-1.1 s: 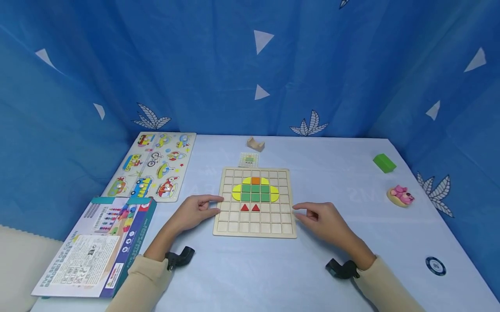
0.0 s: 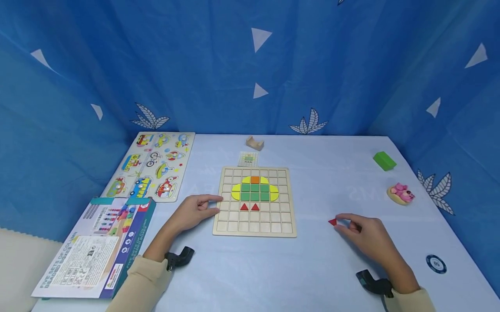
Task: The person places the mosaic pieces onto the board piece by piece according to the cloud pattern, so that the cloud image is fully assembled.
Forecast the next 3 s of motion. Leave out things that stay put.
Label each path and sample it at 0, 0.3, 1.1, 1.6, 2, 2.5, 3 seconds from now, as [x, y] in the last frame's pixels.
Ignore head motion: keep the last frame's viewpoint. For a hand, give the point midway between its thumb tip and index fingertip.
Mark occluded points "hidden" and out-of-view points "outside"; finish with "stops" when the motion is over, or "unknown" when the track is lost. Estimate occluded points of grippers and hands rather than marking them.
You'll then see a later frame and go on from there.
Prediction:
red triangle mosaic piece: [333, 222] [332, 223] [332, 223] [328, 222] [313, 219] [278, 213] [265, 207]
right hand: [339, 226] [339, 226] [338, 227] [334, 227] [316, 224] [279, 218] [266, 212]

